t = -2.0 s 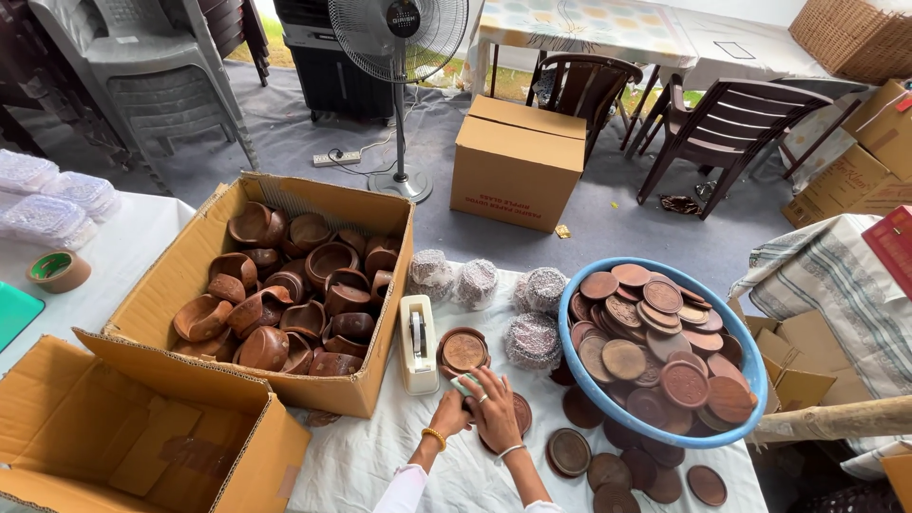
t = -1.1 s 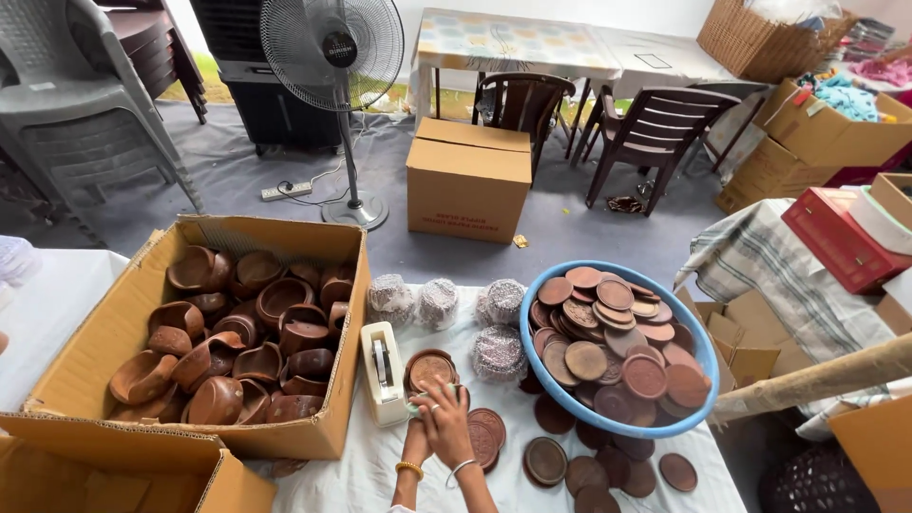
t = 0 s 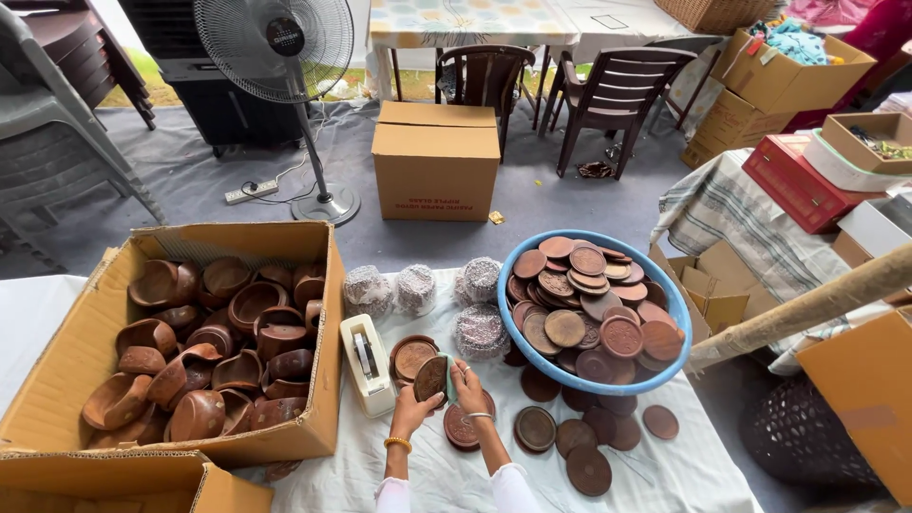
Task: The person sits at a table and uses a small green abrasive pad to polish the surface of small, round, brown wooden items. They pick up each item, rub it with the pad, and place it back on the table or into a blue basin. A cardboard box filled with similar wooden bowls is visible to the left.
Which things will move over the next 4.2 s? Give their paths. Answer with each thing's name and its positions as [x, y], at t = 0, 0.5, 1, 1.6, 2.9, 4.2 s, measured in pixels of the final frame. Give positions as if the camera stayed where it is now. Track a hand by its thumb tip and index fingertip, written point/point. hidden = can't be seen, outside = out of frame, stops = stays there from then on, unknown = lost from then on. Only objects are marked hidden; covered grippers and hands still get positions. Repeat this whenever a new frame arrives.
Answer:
small green abrasive pad: [450, 379] [426, 368] [427, 370] [422, 370] [431, 374] [417, 374]
left hand: [442, 393]/[438, 386] [428, 385]/[421, 373] [435, 389]/[427, 377] [425, 385]/[418, 378] [439, 393]/[433, 386] [431, 395]/[425, 384]
right hand: [452, 362]/[447, 357] [431, 371]/[426, 357] [430, 376]/[423, 361] [423, 381]/[415, 364] [431, 375]/[428, 364] [420, 377]/[416, 363]

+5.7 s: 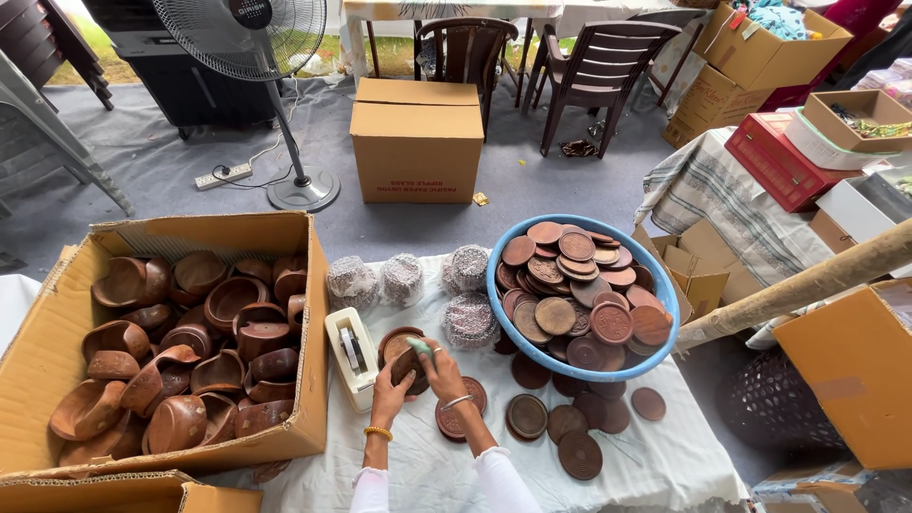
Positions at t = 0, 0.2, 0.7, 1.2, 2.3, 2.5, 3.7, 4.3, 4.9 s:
small green abrasive pad: [419, 346] [402, 353] [417, 356] [429, 345] [396, 363] [410, 353] [424, 349] [436, 351] [407, 351]
left hand: [414, 371]/[407, 353] [414, 377]/[403, 354] [418, 375]/[411, 359] [419, 366]/[413, 351] [414, 382]/[411, 373] [418, 379]/[414, 364] [417, 372]/[410, 355] stops
right hand: [420, 354]/[418, 339] [406, 365]/[402, 348] [419, 361]/[418, 346] [425, 351]/[426, 337] [405, 373]/[395, 350] [412, 361]/[406, 344] [426, 344]/[419, 337] [429, 347]/[427, 338] [411, 365]/[397, 347]

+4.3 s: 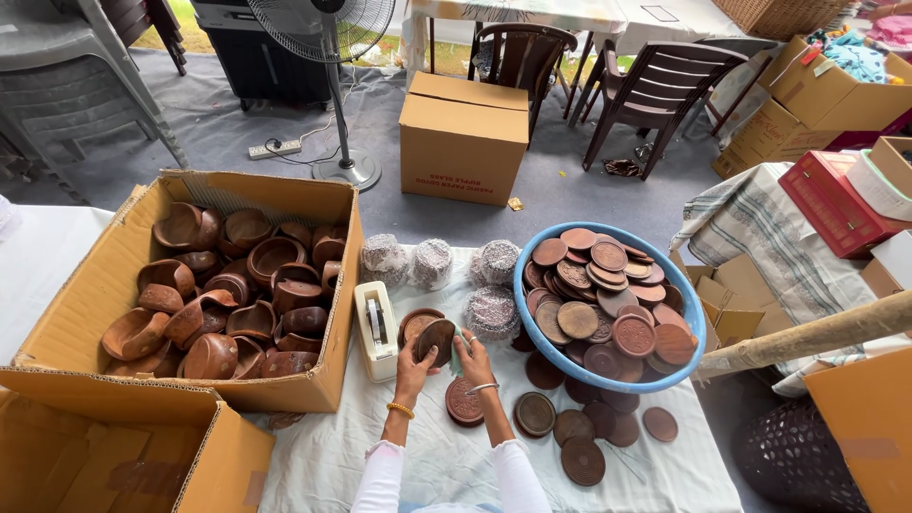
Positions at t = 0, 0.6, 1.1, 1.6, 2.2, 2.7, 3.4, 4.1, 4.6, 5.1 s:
small green abrasive pad: [462, 341] [435, 334] [443, 345] [451, 338] [456, 340] [453, 336] [427, 350] [425, 347] [436, 343] [444, 343]
left hand: [439, 347]/[434, 333] [439, 360]/[434, 338] [443, 364]/[438, 353] [439, 359]/[432, 344] [443, 360]/[437, 348] [434, 349]/[433, 340] [421, 344]/[434, 346] [422, 345]/[434, 343] [428, 341]/[442, 338] [415, 339]/[429, 331]
right hand: [455, 335]/[454, 326] [438, 348]/[426, 329] [445, 350]/[439, 333] [448, 346]/[445, 324] [452, 345]/[451, 329] [445, 338]/[445, 320] [437, 362]/[435, 332] [434, 358]/[433, 328] [446, 363]/[431, 336] [444, 364]/[436, 335]

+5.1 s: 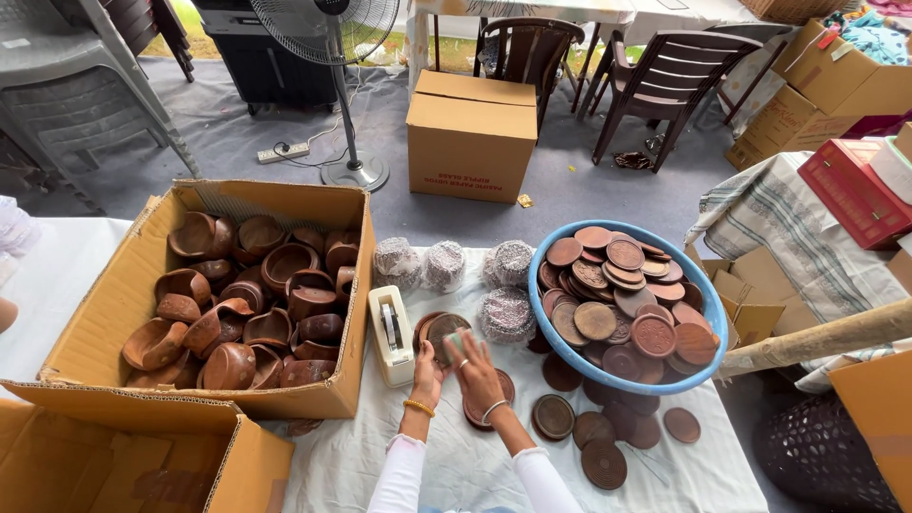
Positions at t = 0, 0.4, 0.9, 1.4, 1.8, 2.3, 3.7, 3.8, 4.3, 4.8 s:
small green abrasive pad: [455, 343] [449, 354] [443, 362] [451, 343] [465, 338] [465, 337] [460, 337] [457, 343] [457, 341] [452, 347]
dark brown round wooden coaster: [449, 338] [453, 343] [454, 351] [454, 353] [452, 359] [452, 352] [461, 359] [458, 356] [455, 356] [450, 348]
left hand: [426, 340]/[440, 332] [430, 347]/[442, 339] [430, 349]/[448, 344] [435, 350]/[446, 345] [434, 350]/[454, 346] [432, 347]/[452, 341] [442, 355]/[459, 348] [440, 353]/[456, 347] stops
right hand: [455, 364]/[447, 336] [453, 372]/[446, 343] [443, 381]/[439, 354] [440, 360]/[440, 335] [453, 349]/[458, 324] [456, 350]/[460, 325] [455, 352]/[456, 324] [443, 361]/[442, 333] [453, 353]/[455, 326] [453, 362]/[446, 340]

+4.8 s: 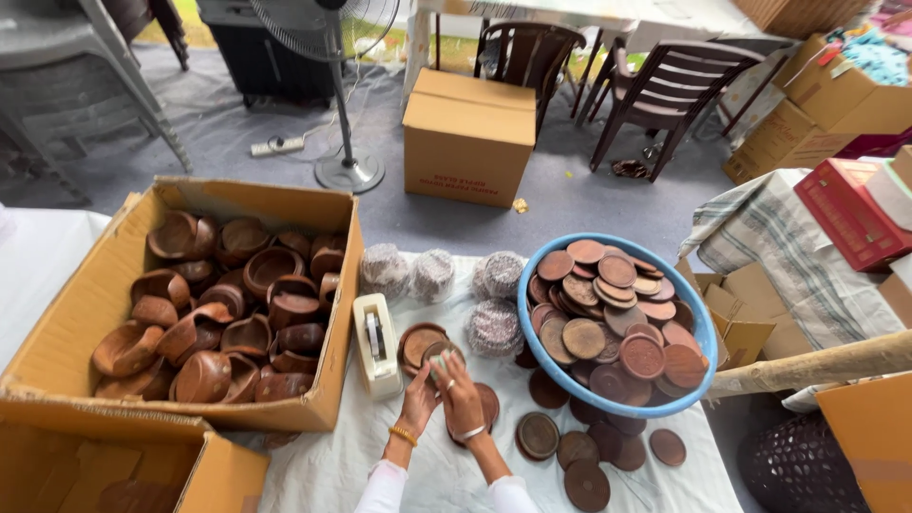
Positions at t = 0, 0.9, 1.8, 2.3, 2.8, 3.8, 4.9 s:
right hand: [444, 379]/[437, 357] [442, 378]/[440, 352] [440, 388]/[436, 361] [442, 383]/[437, 357] [440, 362]/[440, 336] [433, 379]/[435, 353] [440, 366]/[439, 340]

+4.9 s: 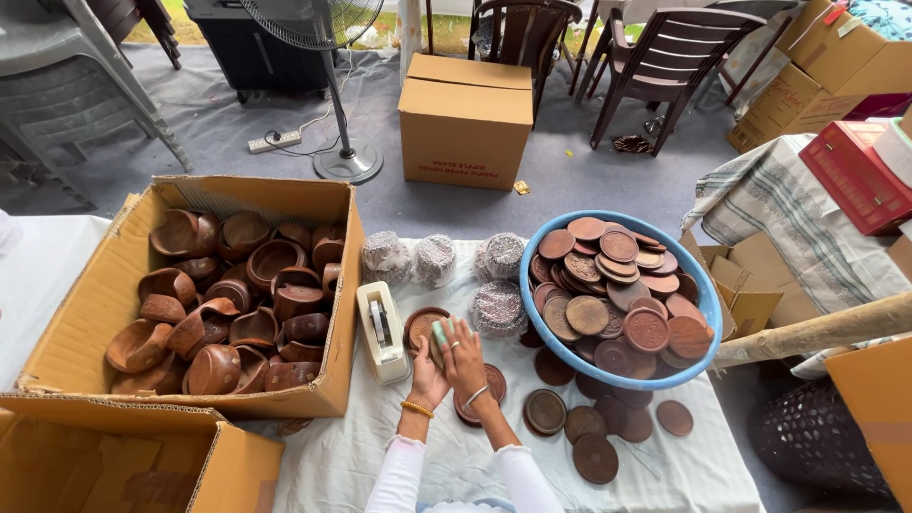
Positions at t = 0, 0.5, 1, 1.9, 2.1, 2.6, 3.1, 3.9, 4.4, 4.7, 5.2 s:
small green abrasive pad: [442, 332] [444, 330] [444, 330] [460, 337] [453, 342] [469, 343] [453, 337] [456, 342] [471, 336] [446, 338] [472, 343]
dark brown round wooden coaster: [443, 346] [444, 351] [445, 354] [453, 365] [451, 365] [452, 349] [447, 351] [450, 357] [450, 351] [445, 354] [453, 352]
left hand: [418, 334]/[444, 323] [428, 337]/[443, 327] [448, 346]/[454, 339] [471, 388]/[465, 346] [467, 386]/[463, 354] [461, 361]/[456, 334] [451, 360]/[447, 332] [454, 361]/[450, 346] [453, 351]/[446, 342] stops
right hand: [442, 345]/[440, 320] [442, 345]/[442, 318] [445, 345]/[443, 319] [463, 342]/[458, 329] [456, 349]/[450, 333] [472, 336]/[470, 326] [453, 347]/[449, 325] [458, 351]/[451, 329] [462, 340]/[471, 319] [453, 348]/[444, 331] [471, 341]/[474, 327]

